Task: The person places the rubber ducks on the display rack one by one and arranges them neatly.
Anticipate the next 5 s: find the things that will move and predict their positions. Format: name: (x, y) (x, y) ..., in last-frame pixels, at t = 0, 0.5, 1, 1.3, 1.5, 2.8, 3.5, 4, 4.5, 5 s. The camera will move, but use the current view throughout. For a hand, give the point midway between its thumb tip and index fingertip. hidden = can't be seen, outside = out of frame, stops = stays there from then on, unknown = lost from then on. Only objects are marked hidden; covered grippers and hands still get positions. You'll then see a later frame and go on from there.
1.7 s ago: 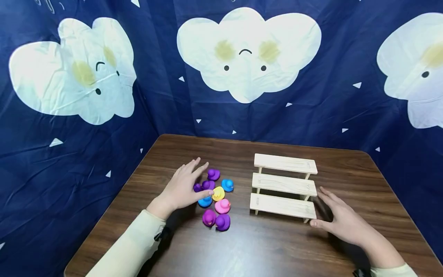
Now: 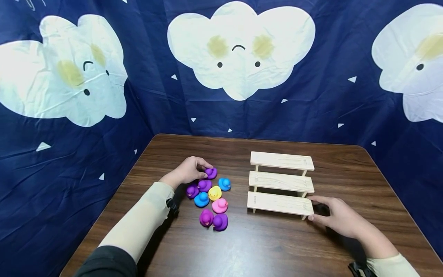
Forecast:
purple rubber duck: (211, 173) (211, 167) (221, 158) (236, 152) (248, 151) (302, 156) stops
left hand: (204, 173) (204, 166) (214, 156) (230, 150) (242, 149) (301, 156) (300, 156) (281, 154) (250, 154) (225, 165)

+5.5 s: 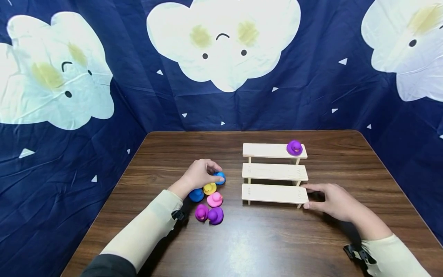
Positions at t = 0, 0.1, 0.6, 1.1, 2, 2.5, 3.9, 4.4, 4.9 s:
blue rubber duck: (220, 178) (220, 178) (220, 178) (220, 174) (221, 154) (233, 146) (273, 148) stops
left hand: (216, 176) (217, 177) (216, 177) (216, 173) (216, 152) (228, 145) (269, 147) stops

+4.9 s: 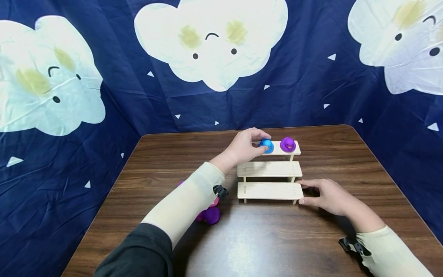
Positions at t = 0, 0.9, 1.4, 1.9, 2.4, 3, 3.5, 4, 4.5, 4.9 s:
purple rubber duck: (183, 189) (183, 189) (183, 189) (183, 189) (183, 188) (183, 188) (182, 188) (180, 182) (193, 171) (206, 164)
left hand: (263, 144) (239, 145) (206, 159) (183, 177) (175, 189) (175, 190) (175, 190) (172, 182) (186, 171) (197, 164)

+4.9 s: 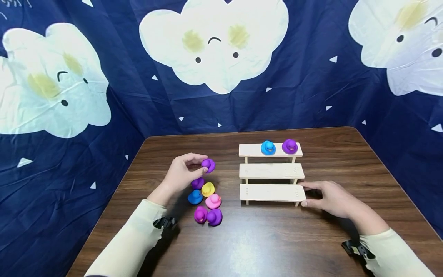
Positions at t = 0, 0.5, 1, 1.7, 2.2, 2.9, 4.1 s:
purple rubber duck: (208, 165) (220, 156) (235, 148) (249, 147) stops
left hand: (200, 165) (212, 154) (228, 147) (244, 146) (244, 146) (230, 149) (193, 177)

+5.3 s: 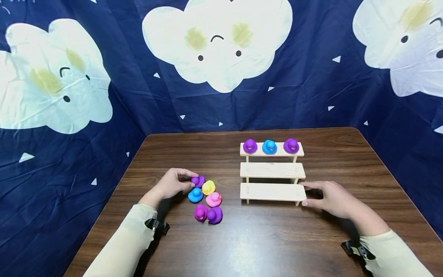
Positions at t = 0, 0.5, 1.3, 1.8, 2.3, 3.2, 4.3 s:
purple rubber duck: (198, 182) (198, 180) (215, 172) (234, 170) (255, 168) (286, 171) (295, 170)
left hand: (190, 182) (190, 180) (208, 170) (228, 169) (251, 168) (285, 171) (294, 172)

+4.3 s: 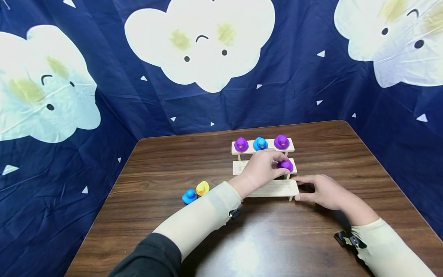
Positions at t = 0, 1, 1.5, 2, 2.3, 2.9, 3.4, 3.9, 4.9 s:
left hand: (284, 168) (265, 168) (235, 167) (203, 172) (192, 180) (183, 192) (184, 194) stops

